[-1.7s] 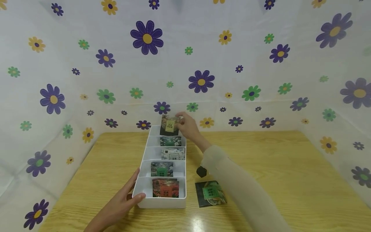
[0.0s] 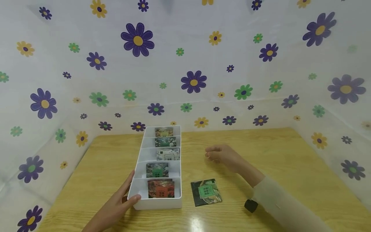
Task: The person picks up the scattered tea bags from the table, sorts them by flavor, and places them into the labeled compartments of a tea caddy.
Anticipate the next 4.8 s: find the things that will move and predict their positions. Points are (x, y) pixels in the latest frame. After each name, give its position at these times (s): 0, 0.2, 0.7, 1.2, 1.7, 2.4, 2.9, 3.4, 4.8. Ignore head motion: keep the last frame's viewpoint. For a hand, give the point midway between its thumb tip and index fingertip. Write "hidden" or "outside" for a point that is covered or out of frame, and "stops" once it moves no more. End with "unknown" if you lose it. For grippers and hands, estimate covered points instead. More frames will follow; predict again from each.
dark tea bag with light green label: (206, 192) (206, 192) (206, 192) (206, 193) (205, 194) (207, 189) (203, 156) (184, 121) (165, 134)
right hand: (207, 151) (209, 160) (213, 178) (210, 186) (211, 185) (215, 185) (208, 149) (192, 116) (173, 125)

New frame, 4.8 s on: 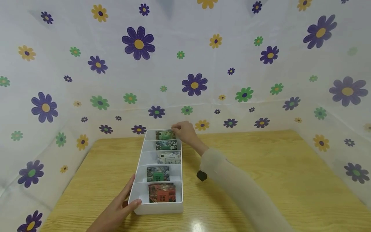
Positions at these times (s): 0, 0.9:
right hand: (174, 127) (220, 127)

